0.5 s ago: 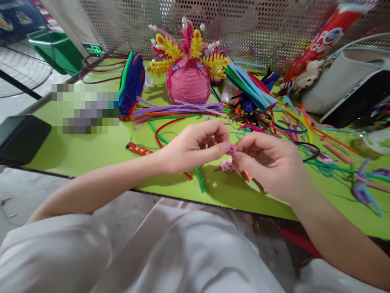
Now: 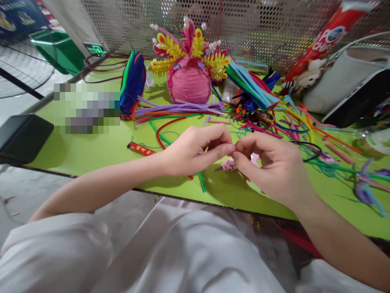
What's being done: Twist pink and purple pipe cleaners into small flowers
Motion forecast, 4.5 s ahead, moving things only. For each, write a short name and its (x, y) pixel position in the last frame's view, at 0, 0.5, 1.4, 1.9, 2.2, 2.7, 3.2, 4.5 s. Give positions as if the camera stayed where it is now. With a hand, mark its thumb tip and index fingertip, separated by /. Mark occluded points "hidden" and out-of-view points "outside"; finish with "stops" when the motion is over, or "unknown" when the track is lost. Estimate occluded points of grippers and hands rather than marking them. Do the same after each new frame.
light pink pipe cleaner flower: (234, 150) (230, 139) (229, 126) (232, 126) (229, 138) (230, 129) (231, 139) (230, 135)
left hand: (236, 152)/(225, 154) (242, 133)/(223, 138) (234, 122)/(214, 133) (232, 129)/(220, 135) (230, 135)/(223, 144) (230, 126)/(220, 139) (233, 140)/(224, 146) (226, 144)/(218, 146)

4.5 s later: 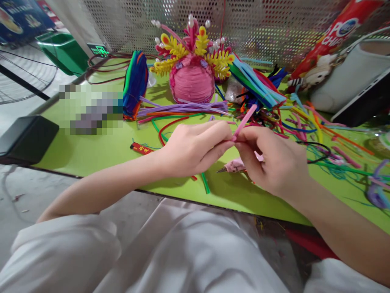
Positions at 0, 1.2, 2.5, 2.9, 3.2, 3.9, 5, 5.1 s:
light pink pipe cleaner flower: (235, 137) (230, 148) (238, 147) (239, 140) (238, 143) (236, 151) (231, 146) (233, 144)
left hand: (231, 145)/(222, 148) (224, 149)/(224, 150) (233, 145)/(231, 148) (232, 131)/(231, 136) (228, 146)/(230, 145) (223, 157)/(223, 154) (226, 150)/(232, 156) (228, 149)/(232, 152)
right hand: (234, 148)/(230, 145) (232, 152)/(234, 154) (241, 145)/(245, 144) (237, 145)/(236, 150) (235, 147)/(234, 153) (223, 155)/(235, 161) (234, 153)/(234, 162) (234, 149)/(234, 157)

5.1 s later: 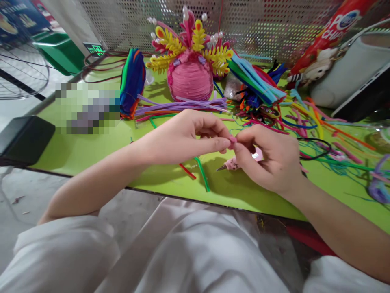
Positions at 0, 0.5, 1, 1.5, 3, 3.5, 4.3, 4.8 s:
light pink pipe cleaner flower: (233, 141) (232, 142) (239, 132) (236, 139) (240, 130) (239, 136) (238, 136) (235, 139)
left hand: (228, 145)/(232, 149) (228, 146)/(226, 150) (239, 133)/(235, 140) (235, 142)/(234, 144) (234, 127)/(228, 139) (239, 137)/(229, 143) (244, 143)/(231, 145) (243, 150)/(232, 138)
right hand: (234, 146)/(234, 154) (233, 147)/(235, 155) (240, 135)/(235, 138) (234, 145)/(234, 151) (232, 139)/(235, 144) (234, 139)/(232, 132) (235, 140)/(234, 139) (240, 143)/(236, 146)

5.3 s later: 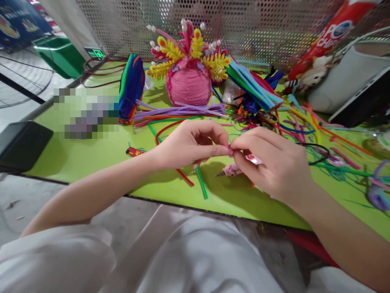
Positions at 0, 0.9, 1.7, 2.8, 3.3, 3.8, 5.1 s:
light pink pipe cleaner flower: (230, 150) (226, 141) (221, 119) (205, 86) (210, 89) (219, 90) (228, 105)
scissors with red and yellow handles: hidden hidden hidden (280, 113) (297, 86) (346, 82) (247, 126)
left hand: (234, 155)/(226, 149) (230, 145)/(219, 142) (226, 127)/(220, 116) (206, 92)/(198, 81) (206, 96)/(207, 86) (212, 94)/(215, 89) (224, 111)/(220, 106)
right hand: (236, 150)/(231, 152) (233, 140)/(231, 145) (221, 121)/(227, 124) (259, 114)/(269, 117) (288, 74)/(316, 93) (319, 97)/(331, 100) (243, 130)/(254, 132)

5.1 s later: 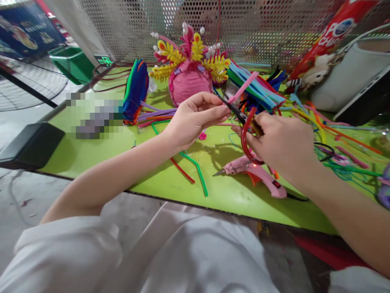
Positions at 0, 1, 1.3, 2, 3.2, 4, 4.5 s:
light pink pipe cleaner flower: (227, 104) (227, 111) (225, 111) (225, 118) (237, 130) (239, 131) (241, 135)
left hand: (223, 110)/(219, 105) (224, 116)/(215, 106) (224, 115)/(221, 113) (227, 117)/(223, 121) (238, 136)/(238, 135) (223, 136)/(237, 136) (240, 131)/(239, 130)
right hand: (242, 129)/(254, 130) (236, 130)/(254, 132) (239, 130)/(254, 133) (247, 133)/(255, 135) (249, 126)/(246, 126) (246, 127)/(244, 130) (241, 136)/(243, 142)

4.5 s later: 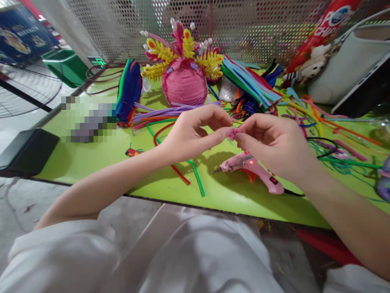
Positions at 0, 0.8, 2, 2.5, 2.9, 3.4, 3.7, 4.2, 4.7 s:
light pink pipe cleaner flower: (234, 133) (234, 140) (233, 130) (230, 143) (208, 122) (197, 122) stops
scissors with red and yellow handles: hidden hidden (273, 122) (273, 122) (273, 122) (287, 112) (312, 82) hidden hidden
left hand: (234, 129)/(232, 128) (230, 143)/(219, 153) (235, 133)/(231, 141) (226, 144)/(217, 153) (208, 124)/(198, 130) (268, 122)/(253, 130) (276, 104)/(269, 115) (296, 74)/(257, 101) (265, 106)/(250, 121)
right hand: (234, 134)/(238, 140) (237, 146)/(242, 158) (235, 133)/(233, 139) (230, 149)/(236, 156) (271, 123)/(276, 126) (280, 126)/(295, 125) (288, 110)/(303, 101) (330, 84)/(330, 121) (314, 91)/(308, 126)

